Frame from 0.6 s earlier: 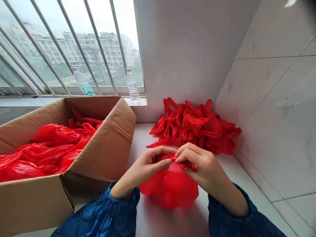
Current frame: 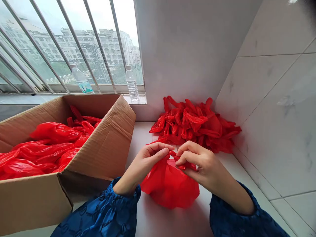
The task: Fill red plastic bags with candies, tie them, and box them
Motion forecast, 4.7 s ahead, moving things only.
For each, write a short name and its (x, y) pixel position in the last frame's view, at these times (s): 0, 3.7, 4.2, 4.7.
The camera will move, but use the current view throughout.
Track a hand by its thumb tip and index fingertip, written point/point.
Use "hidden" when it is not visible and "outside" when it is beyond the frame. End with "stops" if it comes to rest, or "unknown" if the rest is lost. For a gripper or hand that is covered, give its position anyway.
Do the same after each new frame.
red plastic bag of candies: (169, 182) (65, 127) stops
red plastic bag of candies: hidden (217, 122) (218, 125) (227, 115)
right hand: (182, 165)/(180, 168) (183, 158)/(177, 149) (214, 113)/(217, 114) (235, 115)/(235, 112)

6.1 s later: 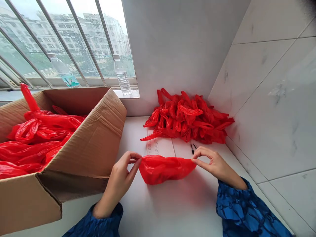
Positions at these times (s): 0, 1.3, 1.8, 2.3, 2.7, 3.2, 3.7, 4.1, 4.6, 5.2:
red plastic bag of candies: (165, 169) (161, 178) (168, 181) (167, 186) (166, 184) (164, 177) (175, 182) (174, 187) (175, 189) (168, 178)
red and gold snack packet: hidden hidden hidden hidden hidden (173, 170) (163, 177) (165, 169) (170, 171) (182, 170)
left hand: (140, 160)/(140, 159) (141, 181)/(149, 168) (137, 187)/(123, 160) (144, 193)/(133, 165) (148, 194)/(137, 166) (144, 174)/(145, 157) (155, 168)/(152, 181) (159, 172)/(155, 184) (161, 173)/(156, 188) (141, 179)/(142, 163)
right hand: (192, 159)/(193, 161) (164, 190)/(165, 195) (178, 187)/(177, 152) (182, 182)/(173, 169) (177, 181)/(169, 174) (178, 161)/(172, 166) (164, 181)/(162, 170) (173, 161)/(170, 158) (183, 154)/(170, 157) (187, 173)/(183, 164)

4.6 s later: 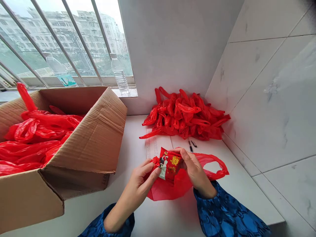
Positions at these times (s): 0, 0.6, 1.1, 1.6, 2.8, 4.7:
red plastic bag of candies: (173, 181) (166, 171) (167, 174) (168, 172) (174, 167) (171, 173)
red and gold snack packet: (169, 165) (180, 164) (158, 170) hidden hidden hidden
left hand: (160, 168)/(156, 183) (140, 173)/(142, 158) (147, 193)/(138, 167) (152, 193)/(144, 167) (152, 164)/(153, 170) (152, 176)/(158, 164)
right hand: (181, 149)/(168, 153) (184, 166)/(181, 159) (170, 164)/(162, 159) unknown

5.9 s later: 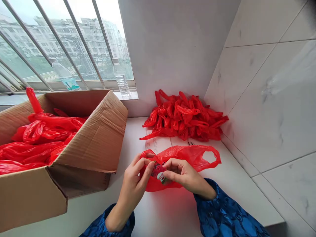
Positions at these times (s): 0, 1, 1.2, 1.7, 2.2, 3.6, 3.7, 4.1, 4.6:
red plastic bag of candies: (173, 167) (174, 171) (174, 171) (175, 170) (174, 165) (165, 170) (166, 170) (167, 169) (156, 202)
small pink and green candy packet: (159, 172) (160, 166) (160, 166) (160, 166) (157, 162) hidden hidden hidden hidden
left hand: (152, 163)/(154, 171) (153, 164)/(155, 173) (153, 164)/(155, 173) (153, 163)/(154, 174) (153, 164)/(154, 169) (137, 183)/(135, 168) (137, 181)/(129, 163) (123, 164)/(126, 170) (151, 168)/(167, 171)
right hand: (164, 173)/(163, 173) (166, 166)/(162, 169) (167, 166)/(163, 170) (166, 166)/(163, 170) (159, 173)/(162, 160) (216, 166)/(225, 154) (216, 166)/(222, 158) (238, 159)/(231, 159) (149, 185)/(151, 157)

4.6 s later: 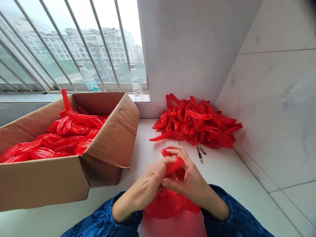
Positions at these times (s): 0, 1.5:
red plastic bag of candies: (170, 196) (166, 188)
left hand: (167, 164)/(180, 169) (150, 155)/(151, 152)
right hand: (163, 180)/(165, 155) (194, 214)/(197, 215)

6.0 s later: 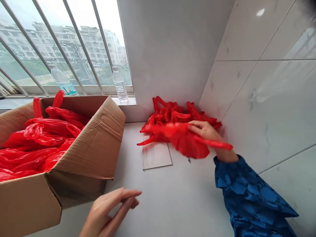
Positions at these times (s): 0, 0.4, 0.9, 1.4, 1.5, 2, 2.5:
red plastic bag of candies: (189, 139) (165, 169) (158, 173) (157, 172) (160, 172) (158, 174) (163, 171)
left hand: (137, 197)/(144, 191) (154, 170)/(155, 162) (149, 160)/(151, 155) (141, 160)/(142, 152) (152, 165)/(154, 158) (152, 168)/(155, 169) (143, 168)/(142, 161)
right hand: (188, 127)/(184, 128) (163, 160)/(159, 160) (164, 170)/(165, 170) (178, 166)/(181, 168) (171, 166)/(172, 163) (165, 166)/(163, 165) (179, 159)/(179, 158)

